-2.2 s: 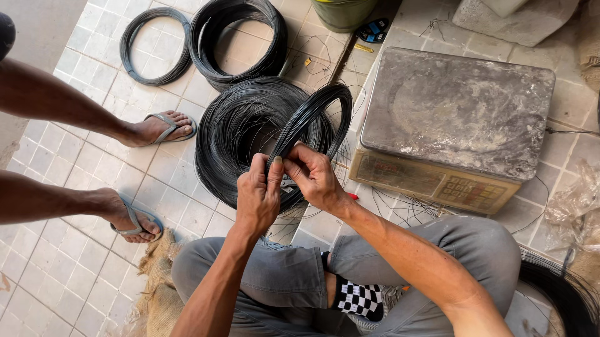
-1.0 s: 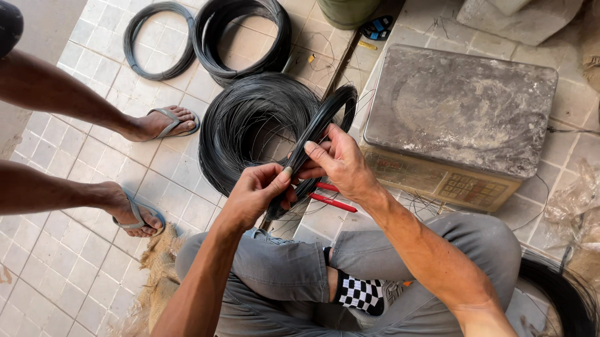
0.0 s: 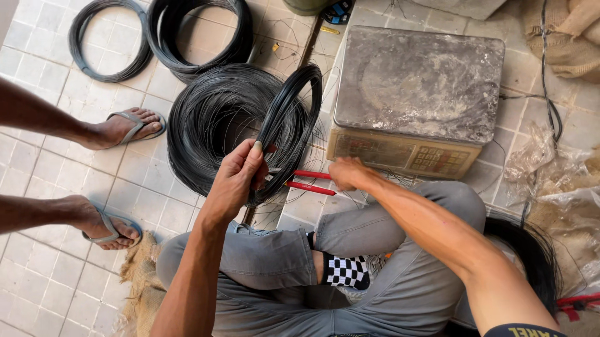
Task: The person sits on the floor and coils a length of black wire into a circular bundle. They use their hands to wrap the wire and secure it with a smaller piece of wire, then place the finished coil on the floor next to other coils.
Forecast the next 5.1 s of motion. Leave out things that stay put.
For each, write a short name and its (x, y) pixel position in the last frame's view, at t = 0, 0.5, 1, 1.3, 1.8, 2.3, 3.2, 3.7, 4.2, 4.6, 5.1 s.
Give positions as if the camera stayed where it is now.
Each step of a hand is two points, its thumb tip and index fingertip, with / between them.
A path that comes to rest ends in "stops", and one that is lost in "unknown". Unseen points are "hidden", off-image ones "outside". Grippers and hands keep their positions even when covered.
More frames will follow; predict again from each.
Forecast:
black wire coil: (284, 136) (284, 130) (276, 134) (263, 135) (263, 143) (259, 148) (259, 155) (269, 156) (270, 157) (270, 160) (268, 156)
short thin tie wire: (352, 187) (330, 124) (315, 93) (320, 94) (344, 90) (352, 97) (330, 116) (275, 135) (265, 152) (263, 151) (261, 146)
left hand: (260, 146)/(276, 151) (254, 142)/(270, 147) (246, 143)/(253, 174) (222, 119)/(235, 149) (237, 136)/(236, 162) (231, 145)/(230, 171) (265, 129)/(261, 127) (258, 150)/(258, 150) (258, 163)/(257, 159) (258, 156)/(251, 164) (256, 147)/(255, 148)
right hand: (339, 191)/(339, 190) (337, 101)/(333, 105) (333, 61)/(327, 71) (306, 86)/(310, 86) (285, 88)/(277, 96) (287, 102)/(276, 105) (280, 132)/(272, 135) (272, 141)/(280, 127) (264, 154)/(261, 147) (290, 162)/(245, 141) (262, 168)/(256, 145)

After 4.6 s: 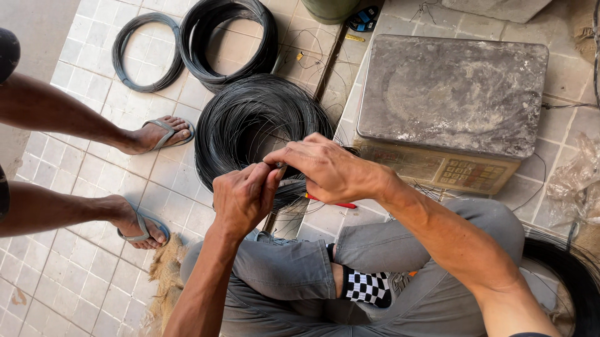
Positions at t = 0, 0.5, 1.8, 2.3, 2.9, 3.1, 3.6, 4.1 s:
left hand: (277, 172)/(270, 179) (275, 163)/(274, 164) (276, 169)/(274, 174) (280, 172)/(278, 177) (280, 172)/(279, 175) (276, 172)/(277, 175) stops
right hand: (308, 178)/(264, 158) (280, 184)/(275, 161) (287, 182)/(294, 169) (288, 144)/(294, 152) (308, 196)/(297, 176) (296, 185)/(293, 171) (284, 158)/(284, 137) (285, 162)/(286, 169)

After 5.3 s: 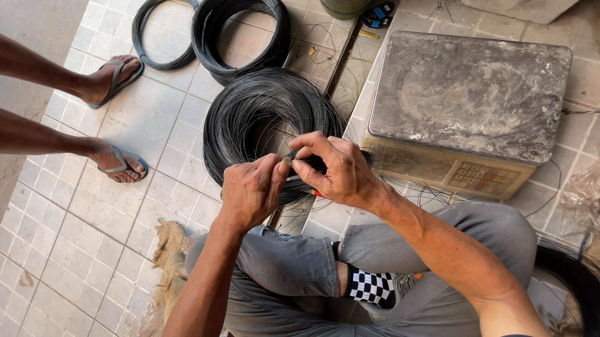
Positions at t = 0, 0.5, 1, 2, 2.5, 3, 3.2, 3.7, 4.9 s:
black wire coil: (296, 168) (295, 173) (296, 173) (294, 173) (276, 116) (272, 131) (285, 147) (298, 148) (297, 143)
left hand: (284, 165)/(279, 176) (284, 164)/(278, 176) (289, 168)/(283, 177) (286, 171)/(283, 159) (240, 152)/(236, 133) (238, 130)/(227, 148) (280, 153)/(257, 168) (292, 145)/(265, 157) (284, 134)/(281, 115)
right hand: (295, 161)/(291, 147) (295, 164)/(292, 161) (306, 171)/(310, 166) (297, 175)/(295, 158) (368, 110)/(379, 93) (333, 118)/(339, 120) (336, 131)/(342, 124) (353, 178)/(356, 180) (430, 76)/(435, 78)

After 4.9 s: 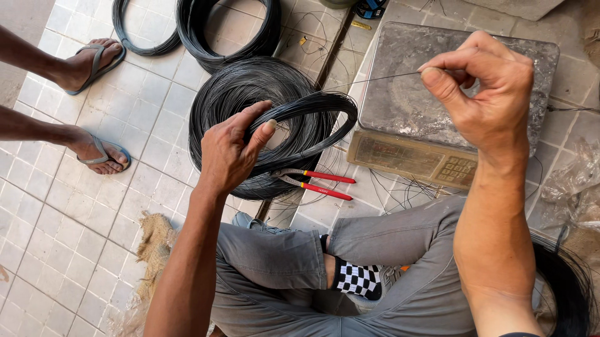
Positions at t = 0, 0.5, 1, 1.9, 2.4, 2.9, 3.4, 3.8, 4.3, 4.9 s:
black wire coil: (286, 134) (291, 131) (301, 133) (295, 158) (299, 149) (291, 142) (295, 160) (296, 164) (290, 148) (284, 165)
short thin tie wire: (361, 81) (360, 82) (354, 83) (316, 137) (317, 143) (290, 142) (307, 144) (309, 148) (294, 140) (297, 156)
left hand: (272, 124)/(270, 104) (271, 120)/(278, 98) (312, 115)/(304, 107) (315, 158)/(311, 144) (309, 141)/(291, 148) (285, 126)/(272, 139) (307, 168)/(303, 127) (307, 168)/(314, 152) (291, 141)/(279, 145) (298, 171)/(290, 138)
right hand: (421, 66)/(426, 69) (420, 68)/(427, 73) (403, 72)/(402, 76) (318, 114)/(320, 118) (322, 152)/(334, 149) (290, 163)/(290, 173) (306, 140)/(317, 131) (304, 136)/(315, 117) (280, 173)/(297, 156) (297, 146)/(311, 143)

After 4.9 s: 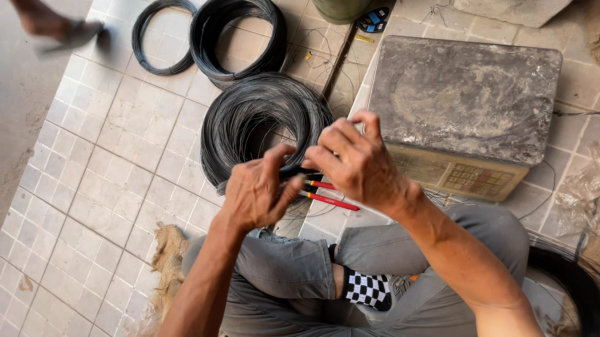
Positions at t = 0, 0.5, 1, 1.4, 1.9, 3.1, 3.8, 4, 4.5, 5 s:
black wire coil: (289, 176) (296, 182) (296, 162) (294, 161) (295, 173) (294, 164) (296, 166) (298, 167) (295, 169) (292, 181)
short thin tie wire: (300, 167) (308, 165) (299, 162) (292, 160) (295, 138) (290, 159) (293, 159) (294, 157) (292, 156) (289, 172)
left hand: (302, 182)/(293, 150) (309, 188)/(312, 171) (294, 160)/(287, 166) (284, 159)/(290, 148) (303, 180)/(292, 143) (286, 159)/(270, 175) (292, 158)/(291, 175) (291, 154)/(296, 166) (287, 156)/(295, 157) (281, 162)/(290, 157)
right hand: (300, 158)/(313, 154) (300, 155)/(317, 133) (295, 189)/(306, 177) (311, 178)/(308, 173) (300, 157)/(304, 134) (294, 166)/(287, 169) (293, 165)/(292, 161) (298, 158)/(315, 131) (294, 161)/(294, 155) (302, 191)/(303, 179)

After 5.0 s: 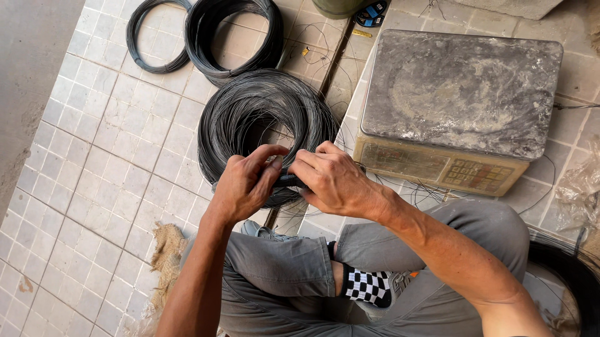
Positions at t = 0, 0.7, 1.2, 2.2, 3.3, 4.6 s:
black wire coil: (289, 180) (285, 177) (289, 174) (284, 177) (284, 151) (273, 141)
short thin tie wire: (286, 170) (279, 165) (279, 160) (277, 168) hidden hidden
left hand: (277, 161)/(287, 155) (276, 159)/(284, 157) (274, 154)/(283, 151) (273, 161)/(282, 155) (171, 153)/(211, 126) (201, 129)/(222, 142)
right hand: (300, 190)/(300, 177) (282, 184)/(280, 167) (277, 183)/(277, 161) (282, 183)/(280, 169) (315, 153)/(322, 149) (330, 116)/(334, 127)

